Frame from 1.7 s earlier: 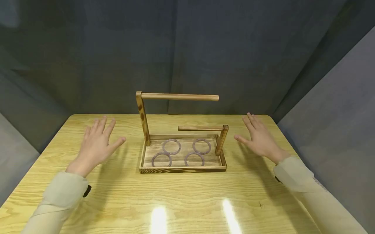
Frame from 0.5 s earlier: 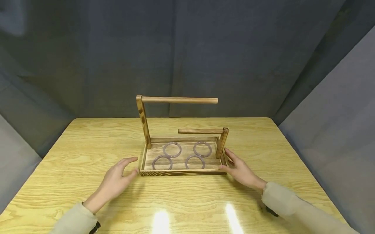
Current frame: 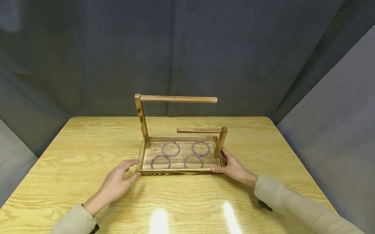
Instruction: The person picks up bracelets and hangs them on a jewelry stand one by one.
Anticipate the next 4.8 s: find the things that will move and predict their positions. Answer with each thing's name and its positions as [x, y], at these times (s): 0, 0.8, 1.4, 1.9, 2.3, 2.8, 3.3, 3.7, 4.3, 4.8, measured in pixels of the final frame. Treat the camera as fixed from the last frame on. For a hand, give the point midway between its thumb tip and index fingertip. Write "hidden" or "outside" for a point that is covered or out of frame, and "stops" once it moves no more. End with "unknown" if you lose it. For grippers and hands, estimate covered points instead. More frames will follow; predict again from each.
left hand: [147, 165] [173, 161] [196, 160] [208, 153] [213, 148] [213, 148] [214, 150] [216, 152] [216, 151] [215, 148]

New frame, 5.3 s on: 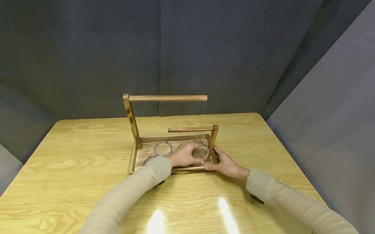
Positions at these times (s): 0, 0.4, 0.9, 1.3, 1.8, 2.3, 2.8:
translucent lilac bangle: [200, 151] [200, 155] [199, 156] [193, 155] [176, 152] [163, 149] [160, 139]
left hand: [209, 151] [209, 154] [210, 156] [205, 154] [187, 149] [174, 145] [169, 137]

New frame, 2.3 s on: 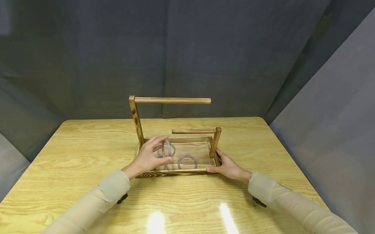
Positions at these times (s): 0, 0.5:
translucent lilac bangle: [166, 150] [164, 140]
left hand: [177, 146] [173, 138]

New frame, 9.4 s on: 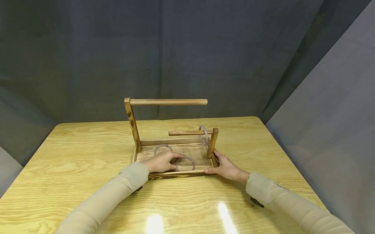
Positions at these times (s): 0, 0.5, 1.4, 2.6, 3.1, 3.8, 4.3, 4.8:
translucent lilac bangle: [185, 165] [185, 163] [184, 162] [185, 161] [186, 159] [184, 156] [182, 157] [176, 158]
left hand: [188, 162] [188, 160] [192, 158] [195, 158] [196, 158] [194, 154] [193, 154] [187, 155]

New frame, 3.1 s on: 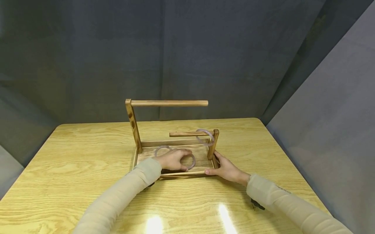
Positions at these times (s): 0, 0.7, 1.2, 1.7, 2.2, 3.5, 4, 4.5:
translucent lilac bangle: [186, 161] [185, 157] [183, 158] [177, 159] [167, 157] [161, 144] [166, 139] [170, 137]
left hand: [196, 159] [195, 155] [193, 155] [187, 156] [178, 155] [171, 142] [175, 137] [179, 135]

